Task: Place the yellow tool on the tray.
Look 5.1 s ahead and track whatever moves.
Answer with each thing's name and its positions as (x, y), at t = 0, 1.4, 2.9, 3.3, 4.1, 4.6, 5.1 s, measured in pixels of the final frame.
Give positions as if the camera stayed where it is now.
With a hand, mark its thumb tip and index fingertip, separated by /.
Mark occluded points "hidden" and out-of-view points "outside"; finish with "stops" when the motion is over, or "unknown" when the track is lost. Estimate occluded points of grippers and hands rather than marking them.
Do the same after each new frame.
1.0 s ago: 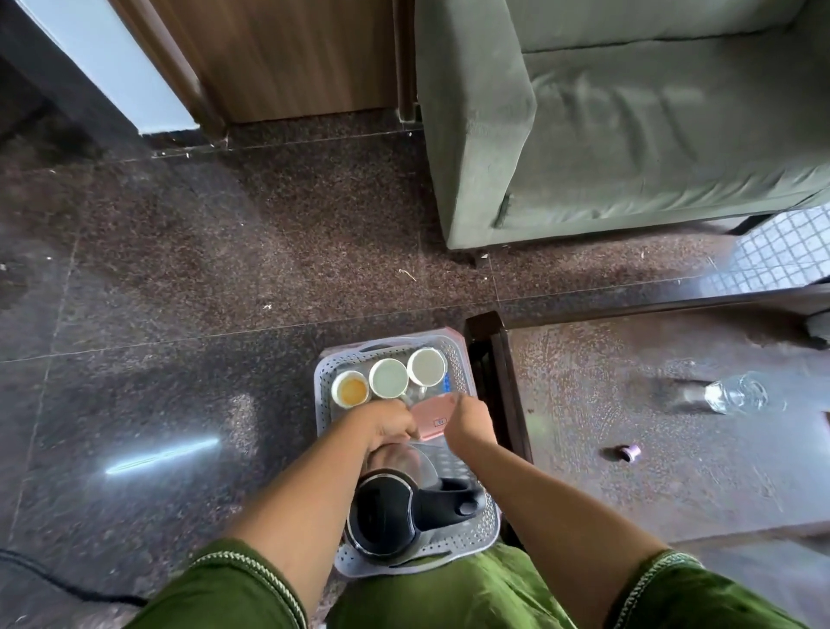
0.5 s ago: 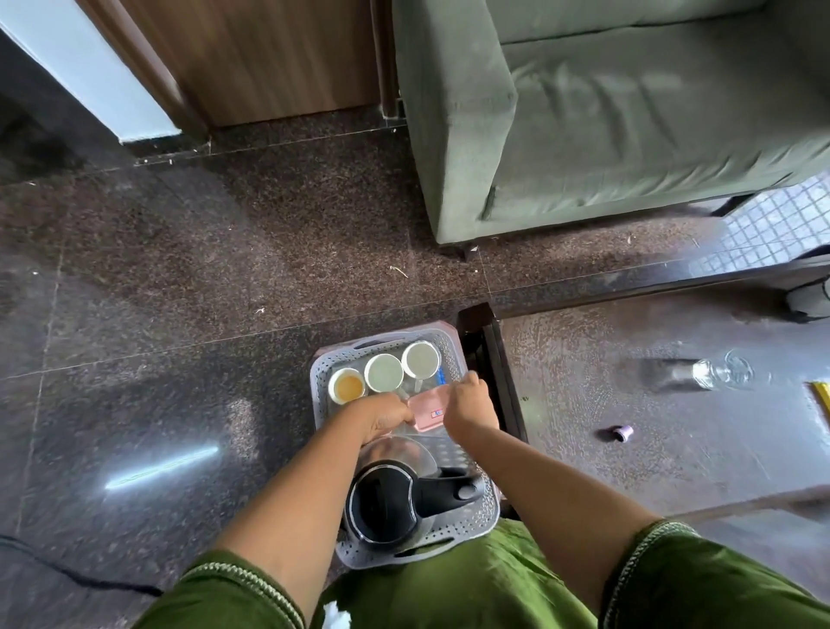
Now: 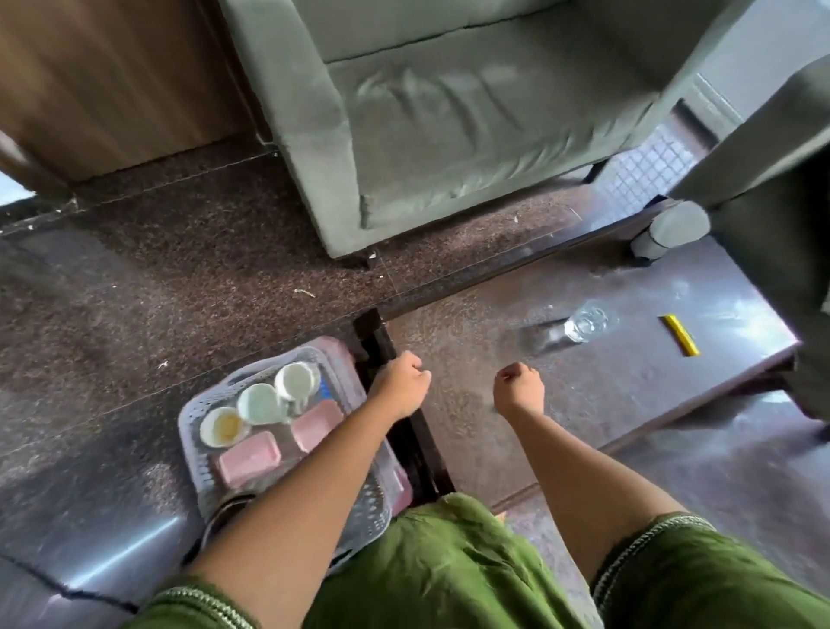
small shiny purple object: (510, 374) hidden (308, 448) hidden hidden hidden hidden
yellow stick-shaped tool: (681, 335) (681, 335) (681, 335) (681, 335) (675, 342) (680, 327) (525, 331)
left hand: (427, 372)/(418, 367) (232, 409)/(236, 395) (485, 349)/(479, 346) (684, 340)/(675, 339) (663, 324)/(669, 323) (682, 319)/(678, 317) (496, 325)/(510, 334)
right hand: (504, 379)/(500, 378) (283, 427)/(280, 432) (552, 365)/(546, 360) (727, 355)/(711, 350) (700, 357)/(696, 350) (718, 321)/(712, 340) (556, 330)/(559, 346)

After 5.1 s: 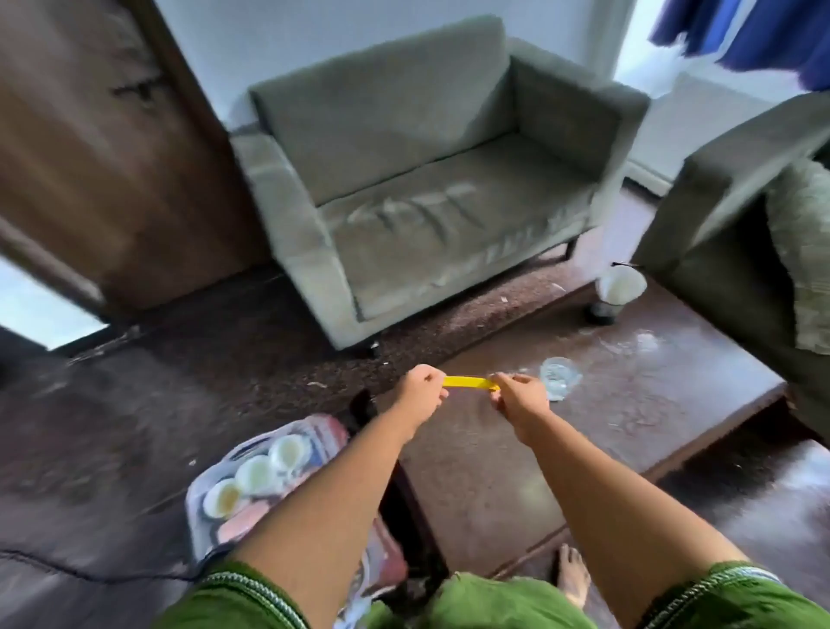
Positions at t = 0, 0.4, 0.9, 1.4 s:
yellow stick-shaped tool: (468, 383) (296, 469) (322, 494) (301, 516)
left hand: (437, 377)/(446, 383) (285, 479)/(275, 468) (291, 496)/(291, 486) (264, 496)/(278, 484)
right hand: (492, 379)/(492, 391) (325, 487)/(330, 475) (342, 493)/(340, 492) (333, 495)/(331, 495)

